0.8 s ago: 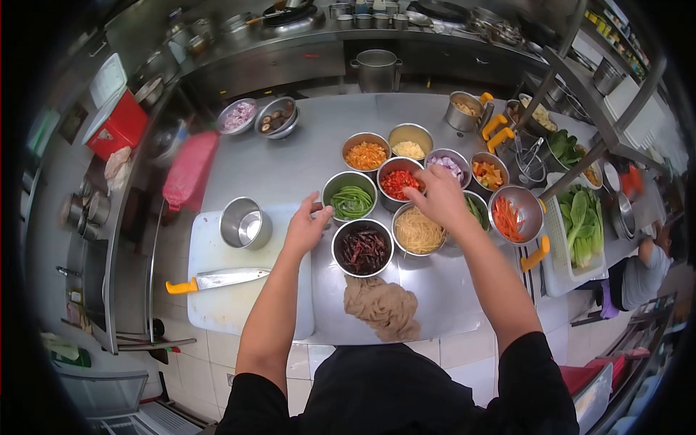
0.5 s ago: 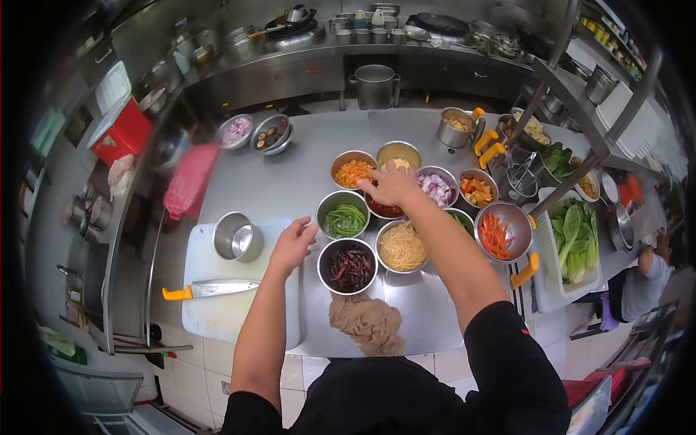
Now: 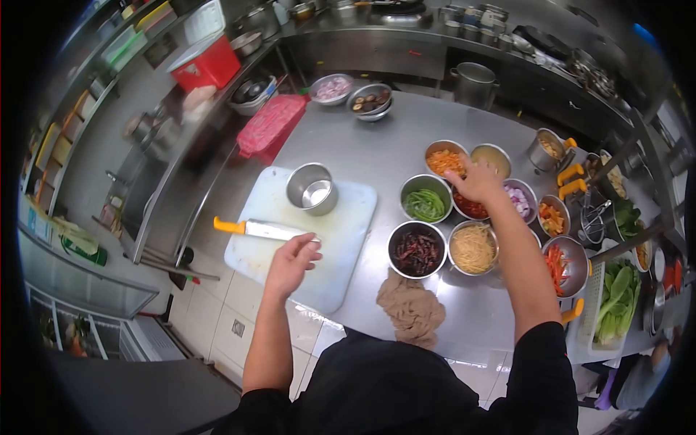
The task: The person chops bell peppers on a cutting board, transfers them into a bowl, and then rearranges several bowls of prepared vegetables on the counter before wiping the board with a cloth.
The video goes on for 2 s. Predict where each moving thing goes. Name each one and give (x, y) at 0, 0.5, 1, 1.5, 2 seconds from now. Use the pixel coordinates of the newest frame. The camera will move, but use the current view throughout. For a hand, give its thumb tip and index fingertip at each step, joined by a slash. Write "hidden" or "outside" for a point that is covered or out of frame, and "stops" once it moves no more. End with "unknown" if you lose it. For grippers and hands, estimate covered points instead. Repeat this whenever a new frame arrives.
empty steel cup: (312, 189) (311, 188) (335, 151) (344, 131) (344, 131)
yellow-handled chef's knife: (264, 229) (264, 229) (264, 229) (264, 229) (283, 209)
brown cloth: (411, 309) (399, 297) (392, 300) (374, 310) (336, 261)
left hand: (314, 244)/(313, 237) (297, 188)/(291, 187) (311, 152)/(314, 150) (238, 223)/(247, 205) (241, 222)/(249, 213)
right hand: (446, 172)/(463, 158) (394, 330)/(409, 295) (377, 316)/(396, 302) (362, 302)/(385, 297) (309, 272)/(322, 269)

